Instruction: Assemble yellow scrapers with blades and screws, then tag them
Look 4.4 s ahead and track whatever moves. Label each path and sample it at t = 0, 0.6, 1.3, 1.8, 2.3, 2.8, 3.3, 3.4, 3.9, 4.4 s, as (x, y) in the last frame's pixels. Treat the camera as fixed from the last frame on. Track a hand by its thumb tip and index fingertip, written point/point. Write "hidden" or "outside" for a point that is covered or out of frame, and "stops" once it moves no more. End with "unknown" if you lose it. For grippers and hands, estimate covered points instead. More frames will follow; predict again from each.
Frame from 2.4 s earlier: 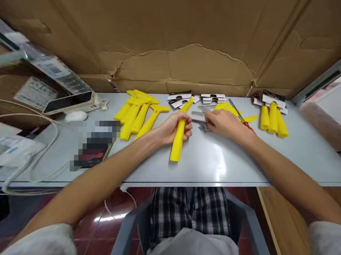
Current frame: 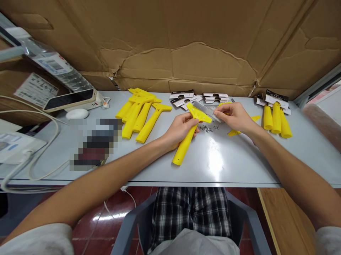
metal scraper blade: (205, 110) (203, 112) (201, 108) (201, 108) (212, 123) (216, 122) (216, 124) (216, 124) (217, 123) (206, 113)
left hand: (200, 120)/(202, 121) (206, 122)/(206, 122) (207, 121)/(206, 120) (206, 121)/(206, 119) (206, 120)/(205, 120) (209, 125)/(208, 123) (212, 129)/(213, 125) (213, 129)/(213, 125) (211, 129)/(211, 126) (208, 124)/(205, 124)
right hand: (211, 113)/(214, 117) (209, 115)/(210, 118) (207, 116)/(209, 117) (206, 118)/(209, 116) (214, 110)/(212, 111) (212, 114)/(212, 101) (209, 117)/(207, 108) (209, 117)/(207, 109) (212, 115)/(211, 102) (215, 110)/(213, 103)

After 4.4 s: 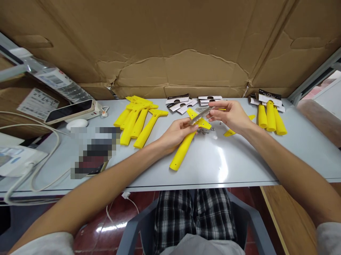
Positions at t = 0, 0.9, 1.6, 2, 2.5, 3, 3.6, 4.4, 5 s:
metal scraper blade: (200, 115) (194, 110) (200, 109) (203, 109) (196, 109) (195, 110) (193, 114) (194, 111) (215, 120)
right hand: (208, 112)/(207, 106) (203, 115)/(207, 119) (208, 113)/(206, 114) (214, 108)/(214, 110) (205, 114)/(204, 117) (204, 114)/(204, 117) (202, 121)/(204, 119) (202, 119)/(203, 116) (213, 105)/(216, 92)

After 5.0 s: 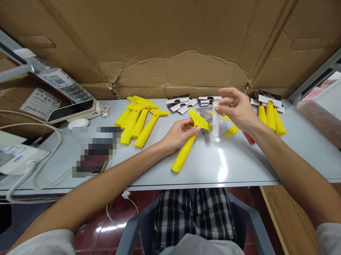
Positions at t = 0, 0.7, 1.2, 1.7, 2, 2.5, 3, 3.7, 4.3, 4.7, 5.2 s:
yellow scraper handle: (188, 146) (181, 158) (179, 151) (180, 147) (197, 143) (193, 144) (196, 145) (204, 141) (202, 136) stops
metal scraper blade: (215, 120) (208, 138) (199, 125) (191, 116) (196, 115) (193, 115) (193, 117) (197, 116) (194, 112) stops
left hand: (205, 128)/(204, 126) (210, 136)/(206, 139) (199, 124)/(198, 128) (193, 117)/(191, 120) (189, 116)/(188, 119) (184, 117)/(183, 121) (187, 119)/(187, 122) (188, 119)/(187, 120) (183, 115)/(184, 116) stops
right hand: (214, 105)/(216, 92) (201, 128)/(198, 113) (198, 119)/(198, 123) (195, 123)/(200, 127) (200, 117)/(204, 120) (199, 116)/(202, 124) (199, 118)/(203, 123) (205, 111)/(209, 118) (232, 125)/(232, 121) (226, 139)/(235, 131) (232, 143)/(225, 131)

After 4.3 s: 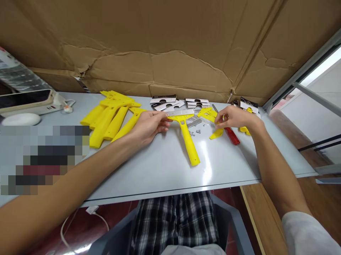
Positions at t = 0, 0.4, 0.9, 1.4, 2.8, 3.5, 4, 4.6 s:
yellow scraper handle: (188, 139) (188, 138) (188, 138) (188, 138) (193, 141) (192, 140) (194, 140) (194, 146)
yellow plastic clamp plate: (216, 134) (216, 140) (215, 138) (208, 137) (188, 115) (191, 108) (204, 128) (181, 116)
left hand: (169, 117)/(169, 117) (169, 116)/(170, 117) (170, 116)/(170, 117) (170, 115)/(170, 117) (173, 116)/(173, 119) (172, 115)/(173, 118) (172, 116)/(174, 120) (176, 119)/(178, 121)
right hand: (217, 128)/(217, 124) (211, 141)/(219, 134) (217, 146)/(210, 134) (213, 139)/(207, 139) (202, 106)/(203, 106) (207, 102)/(207, 103) (194, 113)/(196, 111) (197, 110)/(206, 113)

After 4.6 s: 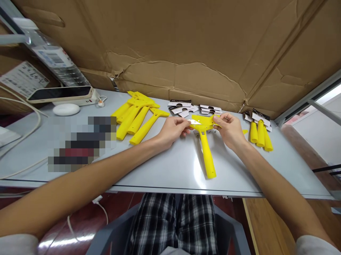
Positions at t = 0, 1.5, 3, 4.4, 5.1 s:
yellow scraper handle: (206, 149) (205, 151) (206, 151) (203, 150) (198, 151)
yellow plastic clamp plate: (203, 120) (215, 119) (202, 124) stops
left hand: (191, 123)/(193, 125) (192, 122)/(192, 124) (191, 124)/(183, 118) (196, 123)/(192, 113) (196, 123)/(193, 118)
right hand: (214, 117)/(220, 120) (208, 122)/(208, 124) (212, 118)/(213, 116) (207, 123)/(213, 120) (205, 124)/(209, 122)

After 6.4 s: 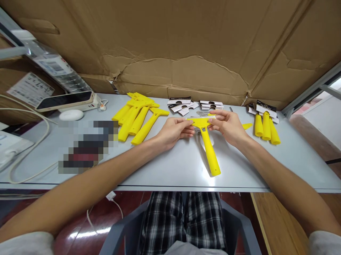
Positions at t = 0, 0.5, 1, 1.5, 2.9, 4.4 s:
yellow scraper handle: (208, 147) (206, 147) (190, 150) (174, 143) (175, 152) (176, 155)
metal scraper blade: (200, 118) (198, 117) (197, 119) (194, 117) (202, 130) (204, 132)
yellow plastic clamp plate: (200, 123) (199, 122) (193, 123) (191, 119) (198, 130) (200, 134)
left hand: (194, 121)/(193, 125) (192, 121)/(191, 125) (197, 127)/(201, 131) (191, 124)/(191, 126) (197, 135)/(196, 139) (199, 138)/(197, 143)
right hand: (206, 121)/(209, 113) (203, 121)/(207, 125) (199, 128)/(201, 131) (219, 125)/(214, 124) (204, 121)/(205, 121) (197, 129)/(204, 122)

